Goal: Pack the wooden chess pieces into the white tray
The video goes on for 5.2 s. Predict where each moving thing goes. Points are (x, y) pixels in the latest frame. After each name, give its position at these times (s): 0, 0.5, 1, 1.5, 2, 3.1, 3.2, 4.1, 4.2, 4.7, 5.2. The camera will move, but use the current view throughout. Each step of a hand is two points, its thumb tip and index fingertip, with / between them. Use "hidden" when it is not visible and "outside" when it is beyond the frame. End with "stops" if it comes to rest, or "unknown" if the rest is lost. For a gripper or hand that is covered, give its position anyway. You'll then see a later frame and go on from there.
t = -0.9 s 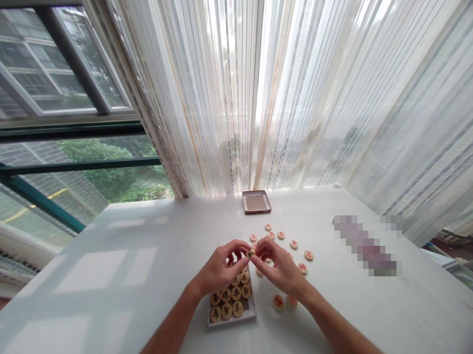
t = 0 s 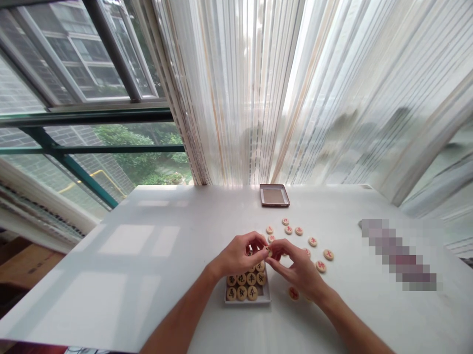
left hand: (271, 252)/(270, 250) (268, 256)/(267, 254) (262, 275)/(260, 246) (261, 274)/(258, 251) (261, 275)/(258, 252) (268, 253)/(266, 243) (272, 255)/(270, 243) (275, 252)/(269, 247) (273, 249)/(270, 247) (272, 251)/(272, 242) (275, 254)/(274, 243)
right hand: (270, 258)/(269, 252) (272, 259)/(268, 255) (277, 252)/(276, 253) (275, 253)/(274, 257) (275, 258)/(271, 253) (277, 255)/(270, 241) (276, 255)/(269, 241) (275, 256)/(272, 247) (274, 255)/(272, 248) (276, 252)/(273, 242) (278, 250)/(275, 244)

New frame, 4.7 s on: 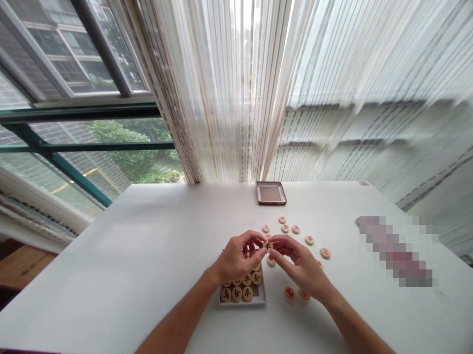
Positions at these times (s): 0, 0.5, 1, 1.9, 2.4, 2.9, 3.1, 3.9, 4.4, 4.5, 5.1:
round wooden chess piece with black character: (268, 246) (269, 247) (269, 248) (268, 246) (269, 250) (263, 286) (258, 290) (258, 294) (265, 298) stops
left hand: (267, 251)/(268, 241) (270, 254)/(269, 241) (270, 256)/(271, 246) (267, 252)/(268, 245) (266, 252)/(269, 248) (253, 259)/(251, 246) (251, 251)/(249, 250) (251, 250)/(250, 250) (258, 254)/(256, 255) stops
right hand: (271, 252)/(268, 241) (273, 250)/(270, 243) (272, 250)/(271, 247) (272, 251)/(269, 244) (272, 250)/(271, 248) (267, 285)/(262, 288) (261, 287)/(258, 291) (259, 286)/(260, 296) (291, 231)/(289, 234) (291, 223)/(289, 227) (307, 217)/(305, 220)

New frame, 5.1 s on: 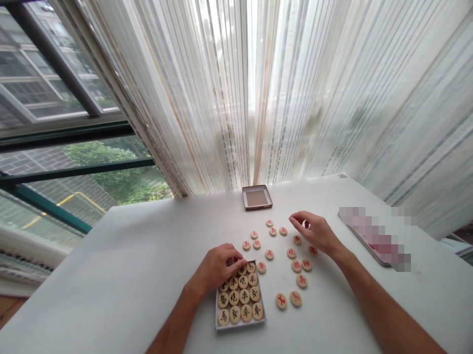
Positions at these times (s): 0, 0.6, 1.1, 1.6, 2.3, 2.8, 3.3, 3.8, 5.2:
round wooden chess piece with red character: (307, 265) (306, 265) (301, 253) (251, 246) (254, 251) (261, 245) (262, 242) (252, 253) (249, 256)
left hand: (245, 261)/(244, 265) (242, 255)/(239, 262) (241, 255)/(240, 261) (240, 245)/(240, 245) (240, 255)/(243, 254) (227, 270)/(227, 266) (225, 272)/(229, 265) (249, 256)/(250, 248) (248, 255)/(248, 251)
right hand: (291, 219)/(290, 221) (311, 274)/(306, 273) (303, 261)/(299, 255) (251, 252)/(250, 247) (257, 259)/(250, 254) (264, 248)/(257, 246) (265, 246)/(259, 245) (255, 254)/(252, 252) (256, 259)/(252, 253)

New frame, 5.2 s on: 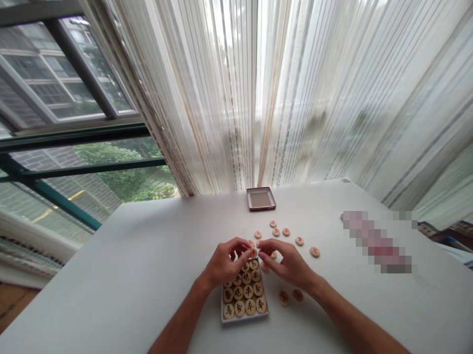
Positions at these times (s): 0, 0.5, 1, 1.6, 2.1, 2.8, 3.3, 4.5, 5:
round wooden chess piece with red character: (254, 253) (257, 253) (257, 250) (233, 267) (239, 265) (237, 251) (237, 260) (229, 269) (229, 269)
left hand: (253, 252)/(253, 249) (254, 257)/(258, 254) (231, 269)/(230, 266) (230, 271)/(233, 263) (229, 282)/(234, 263) (237, 253)/(235, 250) (231, 250)/(231, 253) (232, 267)/(231, 264) (232, 267)/(232, 264)
right hand: (261, 255)/(257, 250) (261, 260)/(256, 254) (259, 253)/(252, 250) (236, 268)/(233, 268) (241, 267)/(237, 266) (236, 257)/(236, 250) (240, 263)/(236, 260) (287, 245)/(281, 243) (308, 229)/(306, 226)

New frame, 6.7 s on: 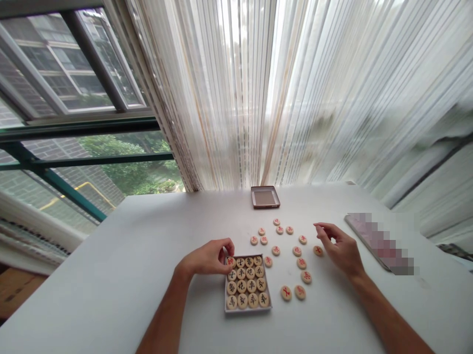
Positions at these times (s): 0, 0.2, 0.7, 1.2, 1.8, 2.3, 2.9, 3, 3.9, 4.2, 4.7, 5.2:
round wooden chess piece with red character: (286, 292) (286, 292) (286, 292) (286, 292) (286, 292) (286, 292) (286, 292) (286, 292) (257, 244) (259, 249) (262, 249) (248, 256)
left hand: (229, 269)/(233, 260) (230, 271)/(235, 261) (230, 271)/(237, 263) (230, 270)/(234, 260) (232, 269)/(234, 260) (232, 269)/(237, 262) (239, 244)/(238, 248) (238, 242)/(236, 247) (255, 247)/(253, 243) (258, 251)/(256, 248) (236, 266)/(236, 257) (235, 264)/(237, 259)
right hand: (318, 229)/(316, 227) (318, 228)/(315, 227) (313, 232)/(310, 230) (306, 240)/(303, 242) (304, 260)/(306, 263) (307, 258)/(305, 257) (289, 275)/(283, 271) (289, 293)/(284, 289) (259, 251)/(255, 244) (259, 256)/(257, 250) (263, 250)/(261, 251) (248, 258)/(246, 260)

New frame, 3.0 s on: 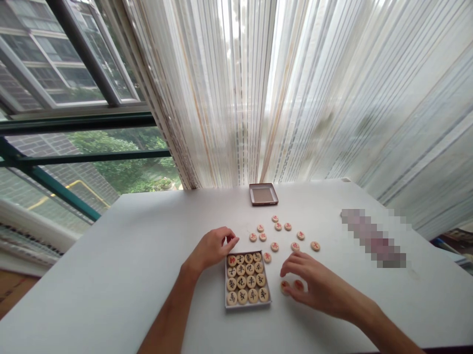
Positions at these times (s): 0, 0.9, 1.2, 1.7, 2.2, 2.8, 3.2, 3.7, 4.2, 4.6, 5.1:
round wooden chess piece with red character: (285, 287) (257, 240) (258, 245) (261, 245) (247, 252) (247, 253) (245, 248) (246, 245) (247, 247) (240, 258) (240, 258)
left hand: (238, 239)/(235, 244) (254, 243)/(252, 240) (257, 247)/(255, 244) (236, 262)/(236, 253) (234, 260)/(236, 255) (234, 250)/(236, 250) (245, 248)/(243, 246) (247, 244)/(247, 244) (245, 245)/(245, 246) (238, 249)/(238, 248) (241, 259)/(240, 255)
right hand: (288, 286)/(284, 283) (258, 246)/(254, 240) (259, 252)/(256, 246) (262, 246)/(260, 246) (248, 254)/(246, 256) (247, 255)/(247, 256) (245, 248)/(249, 248) (248, 251)/(249, 245) (249, 252)/(248, 248) (244, 261)/(244, 263) (242, 262)/(242, 264)

